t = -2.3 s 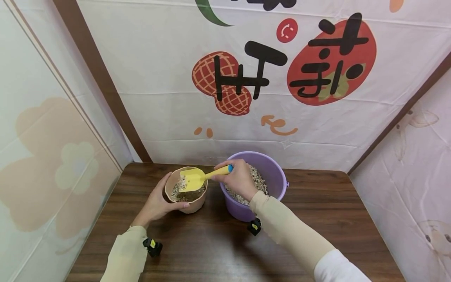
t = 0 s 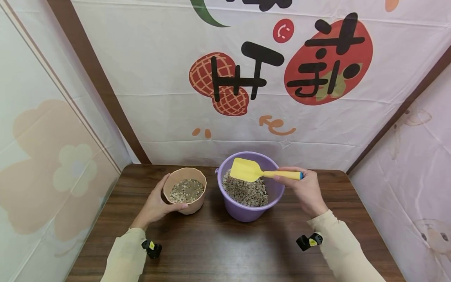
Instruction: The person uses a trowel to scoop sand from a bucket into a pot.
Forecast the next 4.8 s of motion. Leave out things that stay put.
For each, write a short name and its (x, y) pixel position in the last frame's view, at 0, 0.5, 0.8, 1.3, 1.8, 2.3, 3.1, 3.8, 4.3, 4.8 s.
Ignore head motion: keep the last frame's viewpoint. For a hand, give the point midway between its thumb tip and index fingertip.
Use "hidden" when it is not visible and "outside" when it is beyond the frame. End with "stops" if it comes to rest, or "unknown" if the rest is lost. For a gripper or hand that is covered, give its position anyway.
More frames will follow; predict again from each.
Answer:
yellow trowel with blue handle tip: (265, 173) (276, 178) (276, 177) (277, 178) (275, 180) (275, 181) (269, 180) (260, 183) (259, 183) (257, 179)
left hand: (169, 188) (169, 188) (169, 187) (185, 178) (215, 179) (219, 180) (219, 180) unknown
right hand: (268, 173) (278, 176) (279, 176) (279, 177) (278, 178) (277, 179) (266, 179) (258, 181) (255, 181) (258, 178)

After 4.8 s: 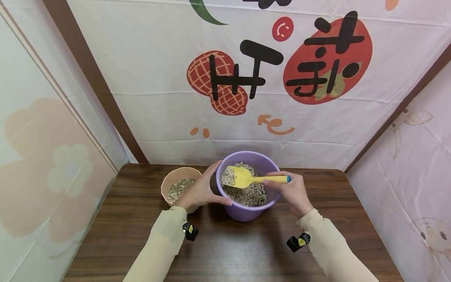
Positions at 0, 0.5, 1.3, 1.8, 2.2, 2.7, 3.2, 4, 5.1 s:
yellow trowel with blue handle tip: (256, 179) (268, 176) (272, 178) (272, 178) (271, 179) (271, 180) (271, 179) (239, 172) (199, 173)
left hand: (218, 180) (218, 180) (218, 180) (201, 177) (176, 178) (166, 185) stops
right hand: (256, 178) (270, 175) (274, 177) (274, 178) (273, 178) (273, 179) (273, 178) (242, 171) (196, 169)

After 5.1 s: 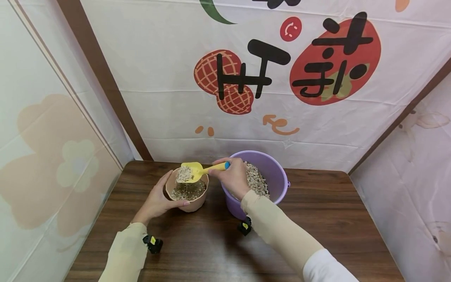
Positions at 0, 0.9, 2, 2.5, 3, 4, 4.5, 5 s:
yellow trowel with blue handle tip: (204, 171) (211, 180) (260, 165) (275, 175) (278, 177) (278, 179) stops
right hand: (201, 168) (206, 177) (261, 165) (276, 174) (279, 176) (279, 178) stops

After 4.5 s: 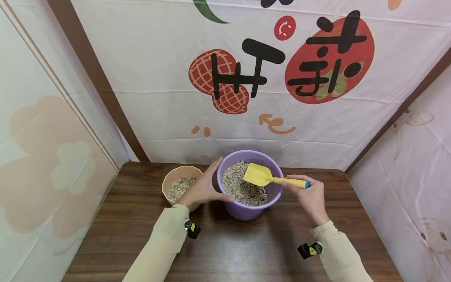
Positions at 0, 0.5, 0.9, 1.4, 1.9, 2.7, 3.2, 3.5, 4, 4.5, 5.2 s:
yellow trowel with blue handle tip: (274, 179) (274, 180) (274, 180) (269, 177) (264, 175) (254, 180) (255, 181) (260, 179) (272, 177) stops
left hand: (219, 177) (219, 177) (220, 177) (220, 177) (220, 177) (220, 177) (220, 177) (220, 176) (219, 177) (220, 177) (191, 170)
right hand: (275, 178) (273, 178) (273, 177) (265, 175) (260, 172) (251, 178) (254, 179) (262, 176) (274, 176) stops

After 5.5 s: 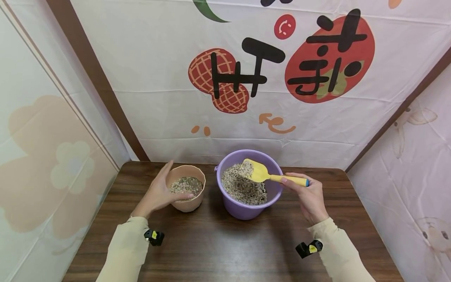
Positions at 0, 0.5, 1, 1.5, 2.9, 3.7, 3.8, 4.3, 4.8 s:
yellow trowel with blue handle tip: (271, 177) (271, 178) (263, 171) (234, 165) (210, 168) (217, 168) stops
right hand: (274, 176) (273, 177) (267, 170) (237, 163) (205, 165) (210, 167) stops

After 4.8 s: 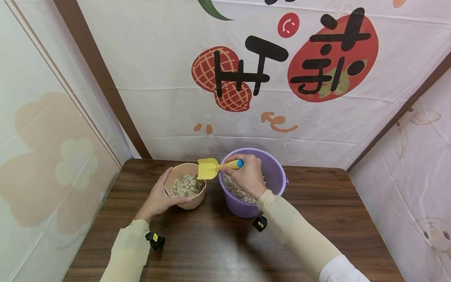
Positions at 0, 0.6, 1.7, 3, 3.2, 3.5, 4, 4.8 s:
yellow trowel with blue handle tip: (219, 167) (239, 162) (276, 173) (277, 178) (277, 180) (276, 181) (269, 184) (260, 182)
right hand: (213, 165) (239, 160) (278, 173) (277, 176) (278, 177) (275, 179) (265, 181) (258, 178)

